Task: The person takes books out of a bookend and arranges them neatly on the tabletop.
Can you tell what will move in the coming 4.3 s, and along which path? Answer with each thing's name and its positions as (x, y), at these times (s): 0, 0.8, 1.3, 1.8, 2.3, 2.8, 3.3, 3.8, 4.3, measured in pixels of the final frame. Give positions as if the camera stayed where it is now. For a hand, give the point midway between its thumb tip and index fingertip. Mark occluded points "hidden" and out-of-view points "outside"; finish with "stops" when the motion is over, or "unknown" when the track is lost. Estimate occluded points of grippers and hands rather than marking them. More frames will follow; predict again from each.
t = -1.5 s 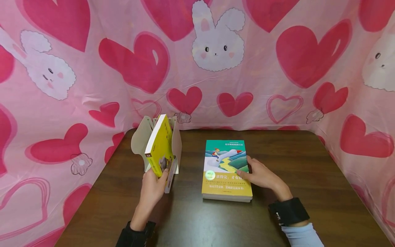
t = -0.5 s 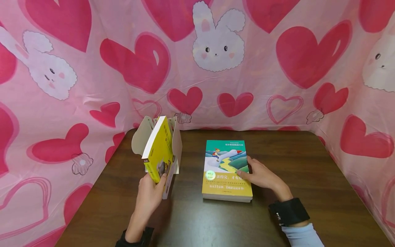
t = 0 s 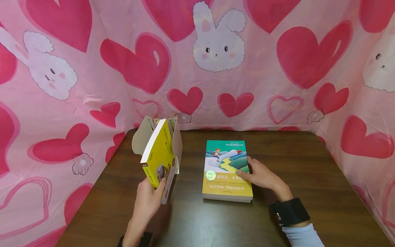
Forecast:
yellow paperback book: (159, 158) (157, 164) (158, 166) (159, 166) (163, 165) (164, 160) (167, 157) (175, 157) (178, 155)
left hand: (163, 175) (160, 182) (161, 186) (164, 187) (165, 184) (167, 178) (169, 173) (174, 172) (176, 169)
right hand: (244, 166) (243, 167) (243, 167) (243, 167) (245, 166) (247, 162) (246, 161) (244, 159) (241, 159)

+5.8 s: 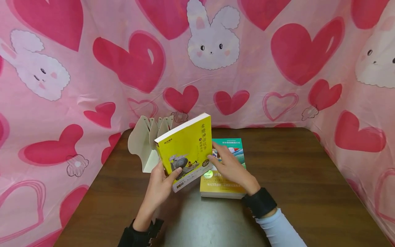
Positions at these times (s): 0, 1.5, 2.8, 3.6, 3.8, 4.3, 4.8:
yellow paperback book: (186, 152) (197, 149) (209, 151) (218, 153) (220, 153) (223, 156) (225, 159)
left hand: (180, 163) (181, 153) (188, 150) (195, 151) (197, 151) (202, 152) (204, 155)
right hand: (208, 150) (215, 152) (225, 155) (232, 158) (234, 158) (237, 159) (238, 161)

